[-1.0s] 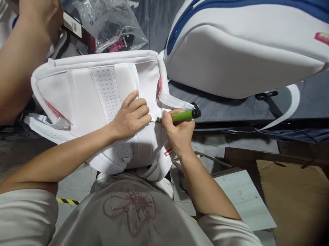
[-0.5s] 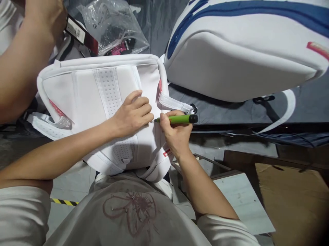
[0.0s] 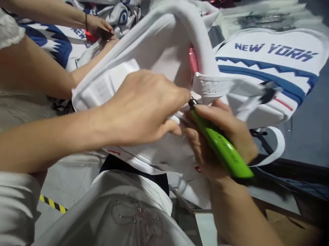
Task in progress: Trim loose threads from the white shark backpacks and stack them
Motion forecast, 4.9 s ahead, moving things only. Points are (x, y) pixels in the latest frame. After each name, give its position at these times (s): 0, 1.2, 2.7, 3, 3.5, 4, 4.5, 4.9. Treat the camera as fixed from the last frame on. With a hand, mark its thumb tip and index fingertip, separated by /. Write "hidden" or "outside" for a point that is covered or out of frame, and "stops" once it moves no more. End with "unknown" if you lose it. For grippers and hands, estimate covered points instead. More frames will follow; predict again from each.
white shark backpack with padded mesh back: (149, 103) (149, 140) (150, 140) (151, 140) (143, 139) (150, 136) (147, 139) (141, 140)
green thread-trimming tool: (220, 142) (170, 116) (159, 117) (157, 118) (148, 123) (151, 125) (149, 125) (148, 125)
left hand: (177, 129)/(170, 111) (149, 115)/(161, 93) (145, 110)/(154, 95) (144, 109)/(154, 95) (142, 115)/(152, 97) (142, 115)/(153, 98) (129, 119)/(142, 93) (129, 116)/(141, 96)
right hand: (181, 129)/(187, 111) (159, 117)/(163, 105) (156, 117)/(154, 117) (152, 119)/(148, 120) (149, 125)/(149, 125) (148, 125)/(151, 126) (146, 126)/(149, 127) (147, 127)/(148, 128)

